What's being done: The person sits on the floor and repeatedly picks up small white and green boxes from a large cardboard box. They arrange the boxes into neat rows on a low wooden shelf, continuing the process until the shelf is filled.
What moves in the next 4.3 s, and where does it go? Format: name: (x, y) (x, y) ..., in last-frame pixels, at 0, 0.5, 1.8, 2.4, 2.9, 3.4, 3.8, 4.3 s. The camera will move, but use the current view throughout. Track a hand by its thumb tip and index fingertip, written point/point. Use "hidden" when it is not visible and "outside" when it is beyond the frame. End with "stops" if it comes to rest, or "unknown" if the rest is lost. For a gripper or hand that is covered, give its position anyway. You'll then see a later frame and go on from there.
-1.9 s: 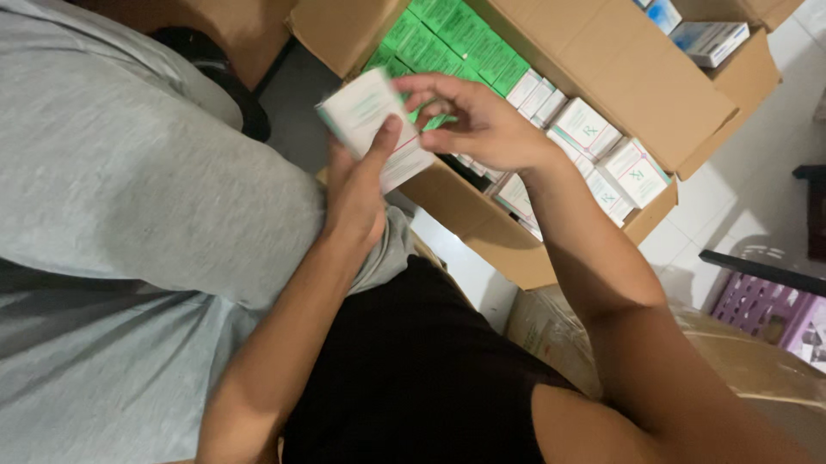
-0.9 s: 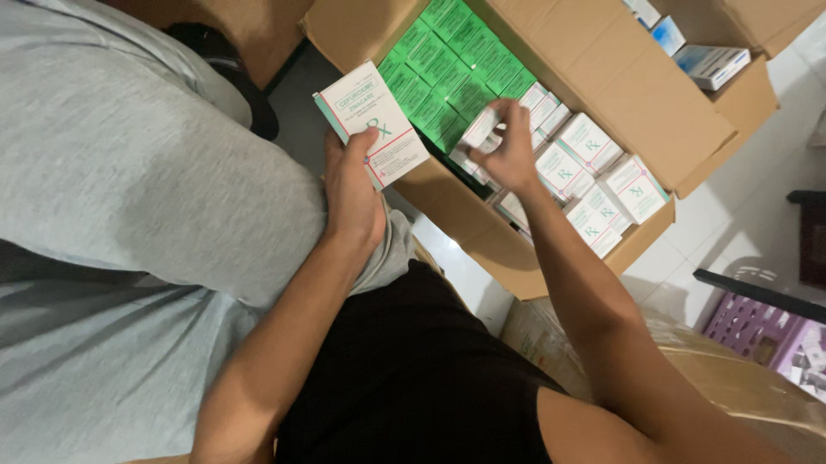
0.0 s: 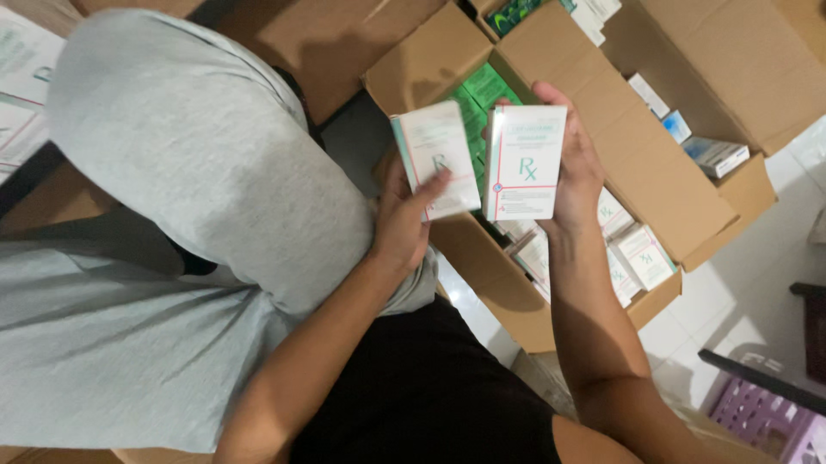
white and green Rx medicine box: (436, 160) (466, 179) (453, 201) (472, 221) (448, 201) (414, 162) stops
white and green Rx medicine box: (525, 162) (535, 170) (533, 199) (540, 233) (531, 200) (476, 142) stops
white and green Rx medicine box: hidden hidden hidden hidden hidden (501, 214) (499, 210) (533, 152)
left hand: (444, 178)/(430, 142) (427, 188)/(460, 166) (405, 207)/(468, 189) (428, 224)/(483, 212) (399, 205)/(458, 182) (374, 168)/(441, 140) (375, 169)/(438, 140) (355, 160)/(438, 136)
right hand: (572, 130)/(535, 92) (565, 125)/(554, 106) (541, 188)/(563, 122) (524, 190)/(519, 168) (767, 119)/(743, 71) (498, 218)/(512, 187) (488, 225)/(509, 190) (542, 170)/(557, 127)

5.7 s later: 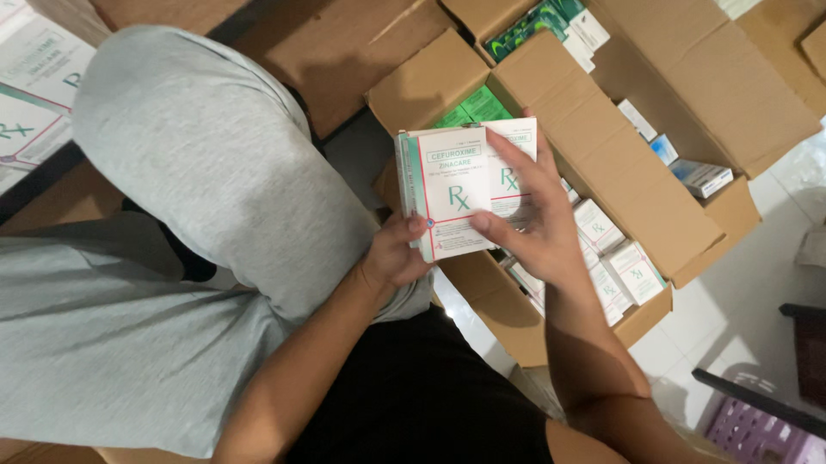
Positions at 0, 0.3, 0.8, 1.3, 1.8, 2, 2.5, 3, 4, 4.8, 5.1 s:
white and green Rx medicine box: (409, 180) hidden hidden hidden hidden hidden hidden hidden hidden (407, 133) (417, 141)
white and green Rx medicine box: (512, 170) (516, 170) (519, 169) (522, 171) (509, 174) (513, 173) (515, 179) (502, 170) (491, 170) (505, 135) (505, 135)
white and green Rx medicine box: (453, 192) (444, 191) (444, 178) (445, 176) (431, 172) (432, 174) (438, 176) (414, 168) (411, 169) (451, 153) (457, 165)
left hand: (418, 219)/(453, 188) (414, 211)/(440, 171) (409, 195)/(422, 146) (418, 206)/(432, 149) (405, 202)/(426, 160) (410, 213)/(432, 162) (408, 208)/(440, 167) (369, 208)/(432, 171) (368, 208)/(425, 183) (415, 176)/(450, 148) (423, 190)/(445, 157)
right hand: (474, 220)/(496, 136) (471, 211)/(493, 142) (461, 210)/(492, 149) (461, 209)/(492, 175) (461, 249)/(474, 178) (465, 239)/(483, 160) (457, 238)/(512, 149) (601, 221)/(584, 111) (483, 242)/(501, 216) (595, 170)/(560, 144) (572, 169)/(541, 147)

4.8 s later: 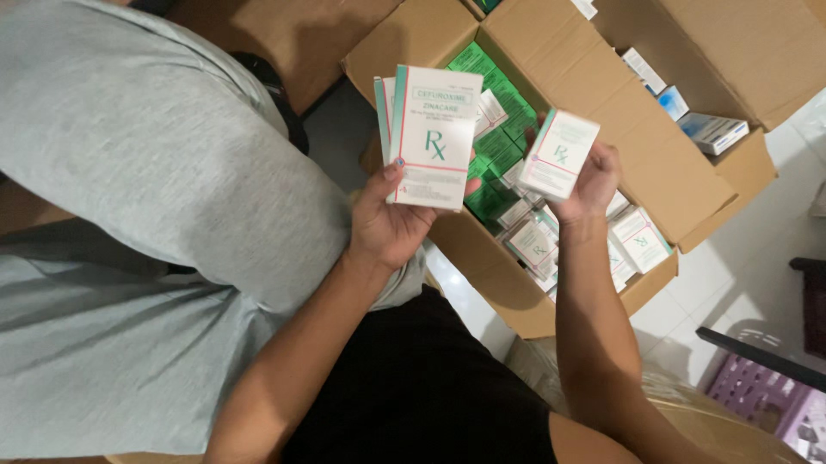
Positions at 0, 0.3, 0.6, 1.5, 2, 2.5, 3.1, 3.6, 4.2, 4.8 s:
white and green Rx medicine box: (383, 119) (395, 127) (408, 153) (418, 158) (417, 166) (434, 164) (436, 187) (402, 166) hidden hidden
white and green Rx medicine box: (434, 138) (442, 151) (451, 161) (452, 167) (490, 158) (483, 156) (478, 126) (497, 154) (485, 148) hidden
white and green Rx medicine box: (559, 155) (551, 160) (507, 167) (495, 173) (539, 165) (518, 173) (507, 179) (457, 186) (406, 160) (402, 162)
left hand: (394, 167)/(433, 131) (405, 181)/(429, 142) (438, 192)/(404, 142) (440, 189)/(418, 144) (399, 173)/(407, 144) (430, 200)/(427, 155) (454, 215)/(457, 190) (432, 198)/(409, 144) (388, 187)/(420, 152) (380, 184)/(423, 139)
right hand: (597, 145)/(558, 117) (568, 150)/(535, 125) (522, 144)/(513, 116) (523, 154)/(497, 126) (563, 144)/(531, 127) (536, 156)/(515, 127) (522, 155)/(530, 142) (475, 205)/(508, 128) (593, 102)/(535, 84) (471, 160)/(483, 128)

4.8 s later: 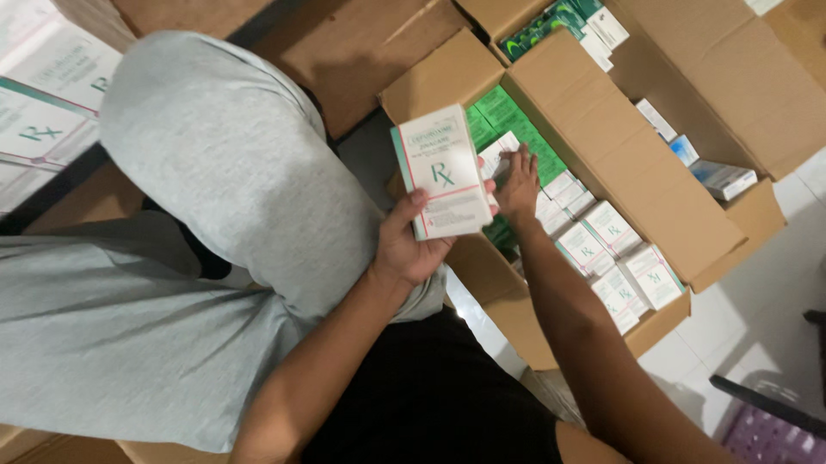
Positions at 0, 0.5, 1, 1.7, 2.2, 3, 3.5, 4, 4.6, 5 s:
white and green Rx medicine box: hidden hidden (416, 172) (428, 155) (424, 181) (420, 181) (388, 165) (389, 169) (410, 169) (432, 171)
white and green Rx medicine box: (498, 155) (509, 183) (541, 149) (485, 188) (488, 192) (479, 194) (432, 167) (439, 175) (449, 179) (471, 192)
white and green Rx medicine box: hidden hidden hidden hidden hidden hidden hidden hidden (494, 173) (524, 181)
white and green Rx medicine box: (440, 173) (444, 176) (462, 167) (453, 161) (451, 188) (445, 187) (397, 158) (399, 162) (434, 163) (458, 168)
left hand: (420, 192)/(459, 153) (425, 194)/(452, 167) (461, 191)/(433, 159) (457, 187)/(440, 159) (456, 188)/(426, 178) (445, 178)/(427, 165) (424, 181)/(426, 153) (425, 190)/(409, 154) (461, 188)/(404, 150) (474, 200)/(430, 153)
right hand: (490, 180)/(504, 150) (510, 203)/(534, 165) (530, 184)/(553, 134) (504, 186)/(494, 151) (510, 183)/(484, 159) (503, 189)/(480, 158) (511, 143)/(490, 138) (462, 171)/(480, 160) (504, 178)/(495, 140) (545, 186)/(512, 157)

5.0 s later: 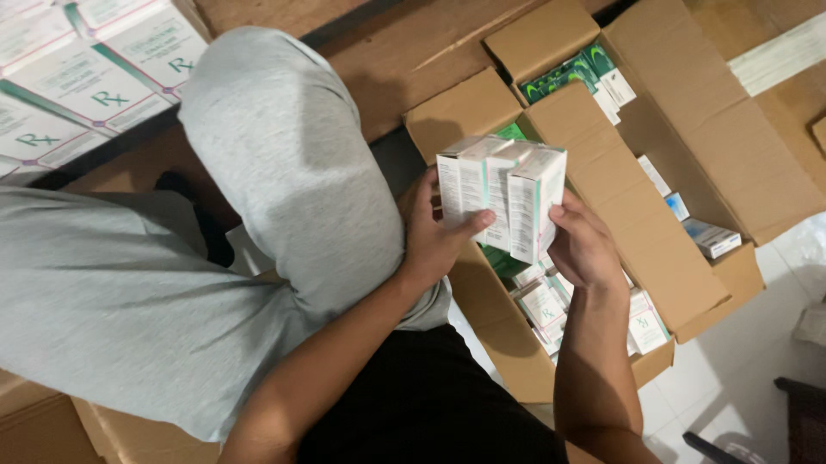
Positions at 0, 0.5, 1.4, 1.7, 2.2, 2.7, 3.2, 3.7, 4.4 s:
white and green Rx medicine box: (454, 184) (462, 211) outside hidden outside hidden hidden hidden hidden
white and green Rx medicine box: (503, 193) (524, 206) outside hidden hidden hidden hidden hidden hidden
white and green Rx medicine box: (537, 202) (557, 230) (123, 213) outside outside outside outside outside outside
white and green Rx medicine box: (479, 184) (488, 194) outside hidden hidden hidden hidden hidden hidden
left hand: (490, 214)/(454, 168) (499, 258)/(448, 179) unknown
right hand: (557, 208)/(526, 181) (569, 255)/(548, 193) (158, 282)/(12, 4) unknown

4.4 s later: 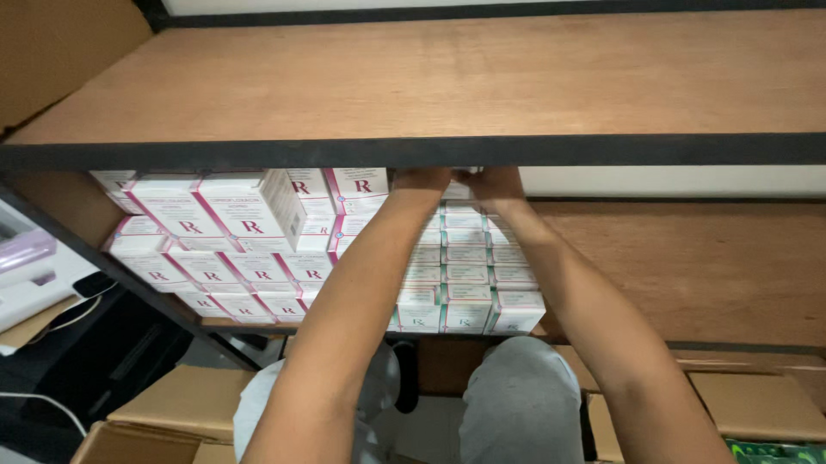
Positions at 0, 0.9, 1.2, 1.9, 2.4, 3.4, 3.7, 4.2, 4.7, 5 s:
left hand: (436, 148)/(432, 115) (431, 138)/(426, 108) (441, 138)/(437, 108) (460, 135)/(456, 104) (656, 336)/(638, 289) (659, 462)/outside outside outside outside outside
right hand: (453, 176)/(462, 159) (469, 161)/(473, 153) (487, 150)/(493, 141) (521, 158)/(541, 120) (737, 450)/(730, 394) outside outside outside outside outside

